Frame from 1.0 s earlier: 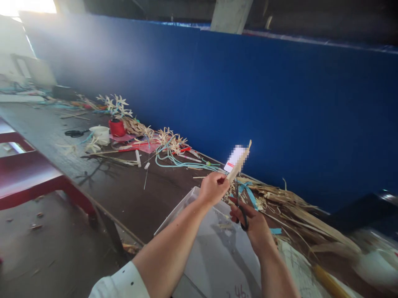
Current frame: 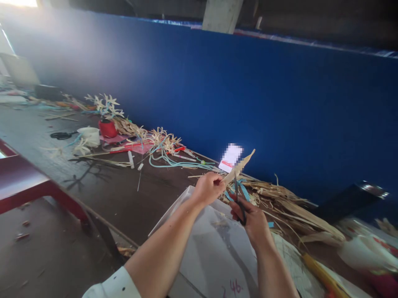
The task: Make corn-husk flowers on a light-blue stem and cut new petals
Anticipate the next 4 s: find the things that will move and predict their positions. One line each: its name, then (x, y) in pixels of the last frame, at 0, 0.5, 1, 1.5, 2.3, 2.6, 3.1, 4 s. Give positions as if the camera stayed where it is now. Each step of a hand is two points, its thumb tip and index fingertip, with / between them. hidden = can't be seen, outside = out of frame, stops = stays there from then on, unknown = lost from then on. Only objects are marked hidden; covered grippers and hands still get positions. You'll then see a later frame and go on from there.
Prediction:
pale corn husk strip: (239, 168) (239, 169) (240, 168) (239, 169) (230, 158) (228, 159) (226, 158) (223, 158)
black-handled scissors: (240, 203) (240, 202) (240, 202) (241, 202) (227, 204) stops
left hand: (223, 183)/(223, 187) (223, 179)/(223, 183) (221, 175)/(220, 178) (225, 182)/(224, 183) (224, 176)/(222, 178) (224, 176)/(222, 178) (225, 177)/(223, 179) (223, 172)/(222, 177)
right hand: (231, 202)/(230, 196) (231, 202)/(229, 197) (232, 203)/(229, 196) (232, 202)/(230, 195) (219, 202)/(218, 195) stops

